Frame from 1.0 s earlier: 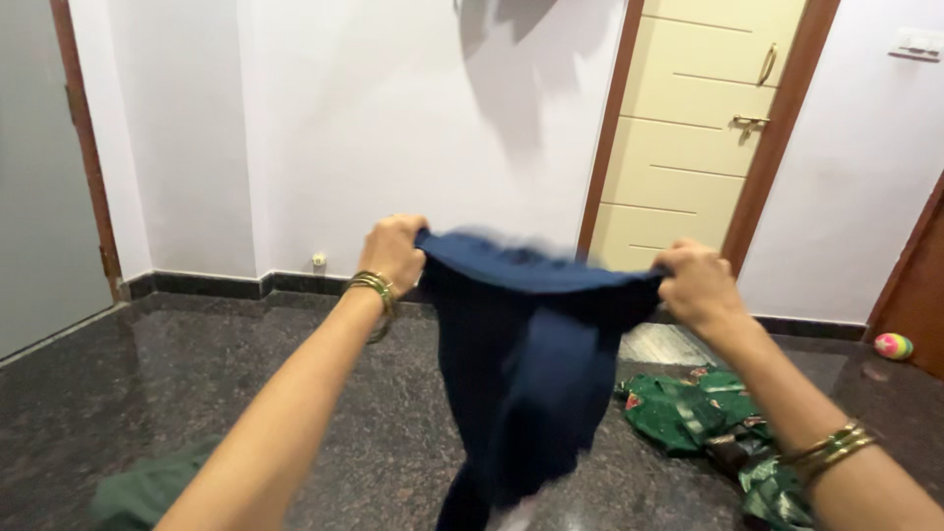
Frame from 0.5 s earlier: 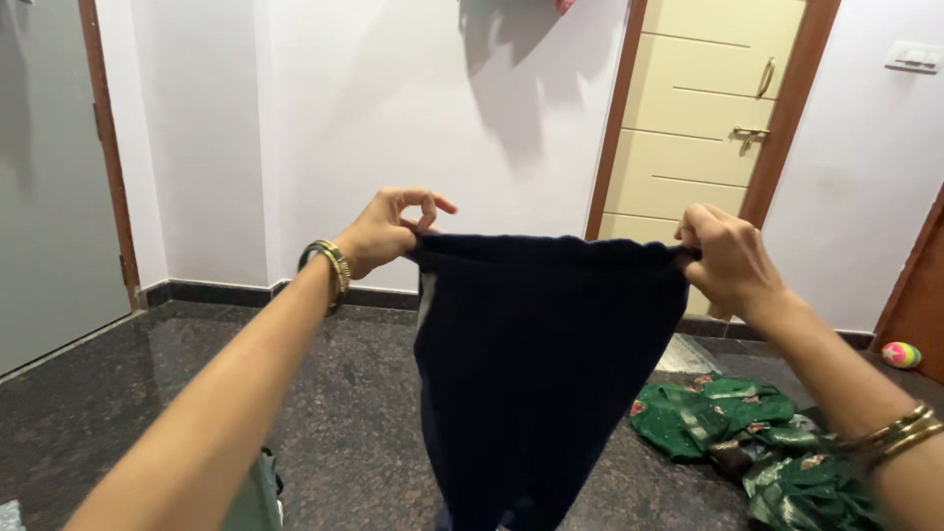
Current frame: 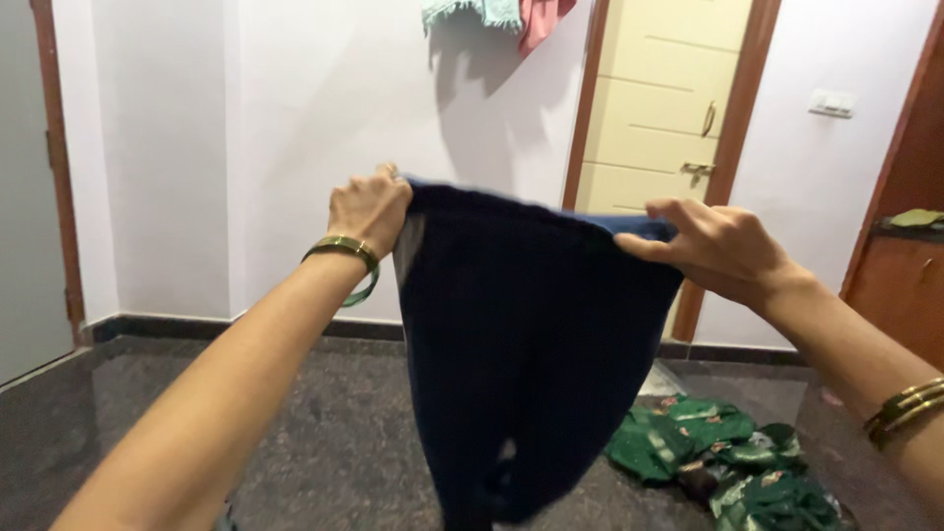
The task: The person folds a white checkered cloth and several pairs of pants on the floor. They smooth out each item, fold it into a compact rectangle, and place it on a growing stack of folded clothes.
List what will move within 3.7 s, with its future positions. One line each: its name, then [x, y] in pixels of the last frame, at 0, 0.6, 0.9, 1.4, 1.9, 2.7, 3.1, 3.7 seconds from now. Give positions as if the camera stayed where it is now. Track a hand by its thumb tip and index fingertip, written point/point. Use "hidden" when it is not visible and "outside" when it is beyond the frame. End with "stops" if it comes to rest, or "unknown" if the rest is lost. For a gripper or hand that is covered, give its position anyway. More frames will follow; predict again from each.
navy pants with gray side stripes: [524, 354] [535, 315] [517, 325] [523, 321] [517, 330] [488, 338] [503, 313] [498, 322]
left hand: [393, 201]/[392, 207] [403, 139]/[412, 147] [392, 168]/[394, 183] [418, 195]/[376, 177] [402, 186]/[403, 165] [477, 186]/[465, 168] [422, 146]/[437, 124] [501, 157]/[499, 145]
right hand: [652, 225]/[631, 229] [659, 186]/[706, 220] [636, 236]/[710, 224] [657, 192]/[698, 203] [659, 209]/[665, 196] [543, 192]/[559, 176] [632, 190]/[639, 168] [572, 139]/[551, 141]

